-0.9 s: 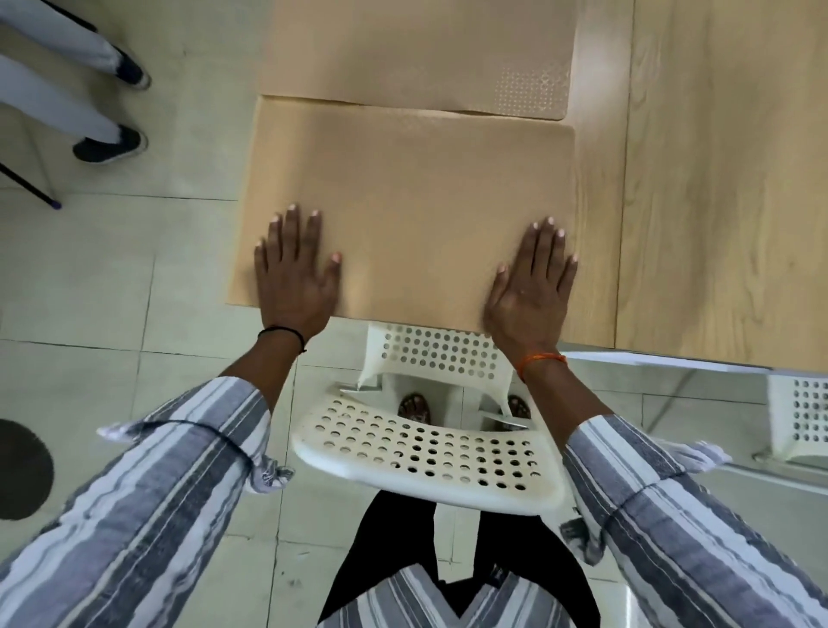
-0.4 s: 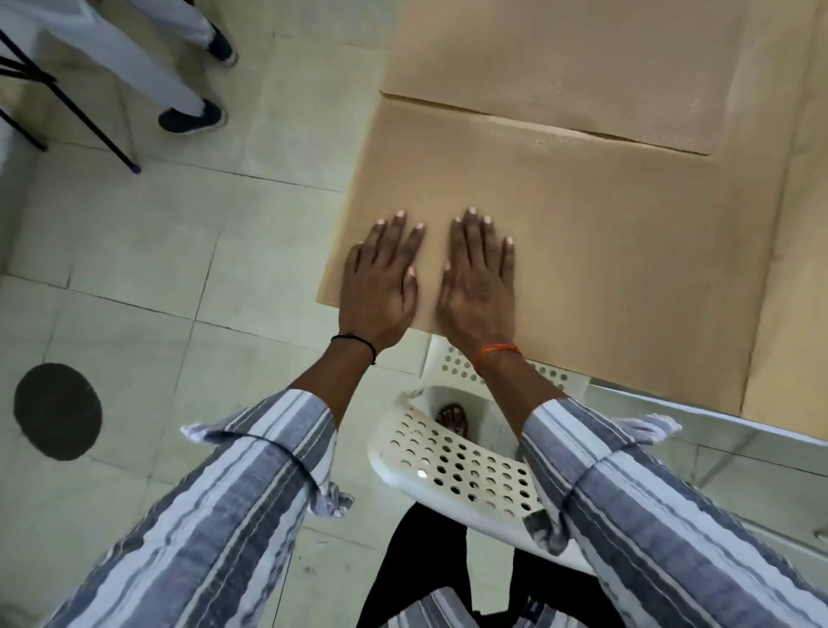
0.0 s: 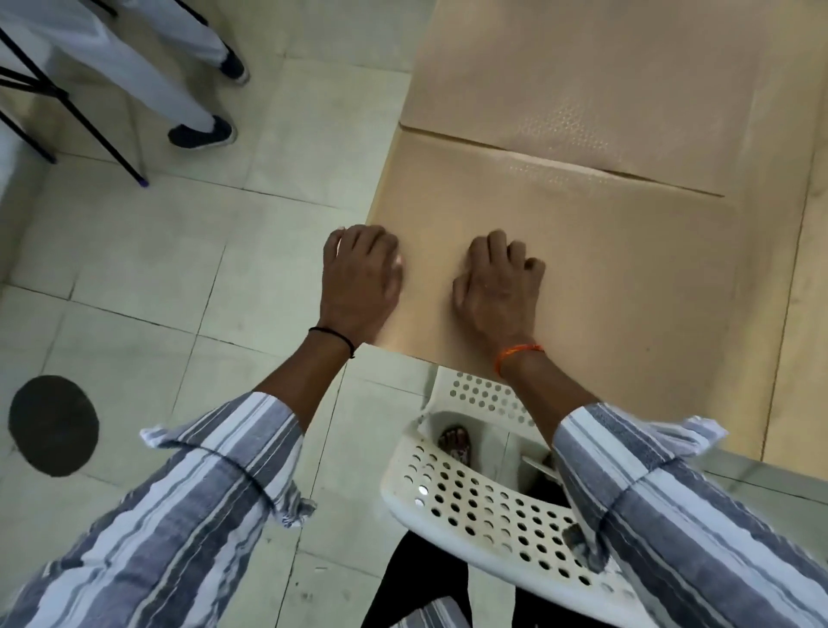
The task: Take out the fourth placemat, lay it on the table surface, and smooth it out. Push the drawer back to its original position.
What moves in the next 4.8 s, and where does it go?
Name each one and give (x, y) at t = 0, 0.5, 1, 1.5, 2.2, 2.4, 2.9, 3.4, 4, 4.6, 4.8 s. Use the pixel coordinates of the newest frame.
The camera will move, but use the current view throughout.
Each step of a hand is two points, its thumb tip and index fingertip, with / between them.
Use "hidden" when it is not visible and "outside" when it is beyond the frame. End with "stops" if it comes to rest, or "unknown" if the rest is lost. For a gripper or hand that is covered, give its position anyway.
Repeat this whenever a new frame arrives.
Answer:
tan placemat: (543, 278) (539, 283) (547, 278) (542, 271) (548, 261) stops
left hand: (391, 260)/(391, 242) (495, 185)/(507, 161) (430, 224)/(413, 181) (410, 288)/(403, 246) (574, 346)/(574, 342) (656, 436)/(664, 438) (367, 375)/(413, 379) outside outside outside outside
right hand: (470, 277)/(480, 257) (504, 243)/(500, 225) (488, 236)/(503, 195) (489, 238)/(503, 201) (693, 386)/(664, 375) (796, 492)/(753, 470) (609, 461)/(565, 438) outside outside outside outside

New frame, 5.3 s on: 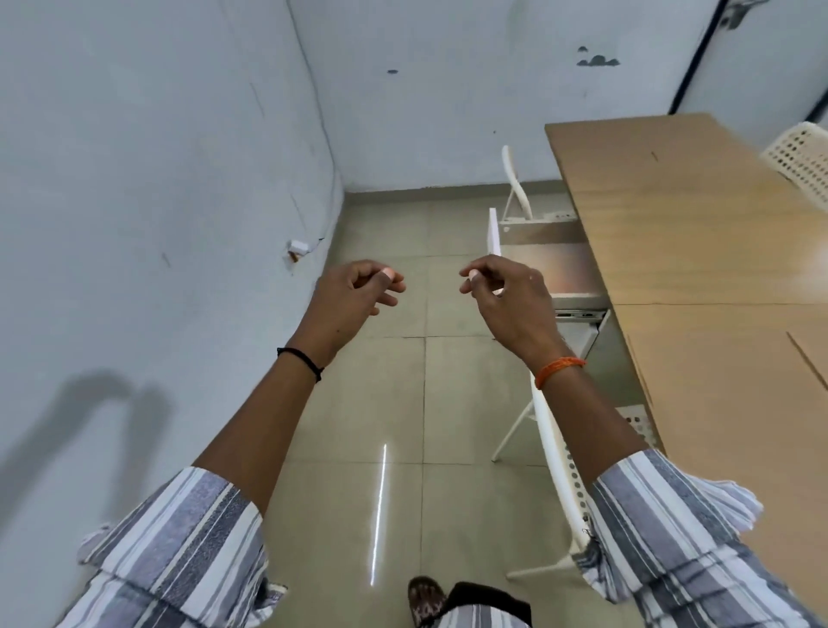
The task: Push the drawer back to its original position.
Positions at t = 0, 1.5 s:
left hand: (387, 268)/(402, 279) (511, 212)/(506, 228)
right hand: (474, 272)/(462, 274) (522, 270)/(509, 282)

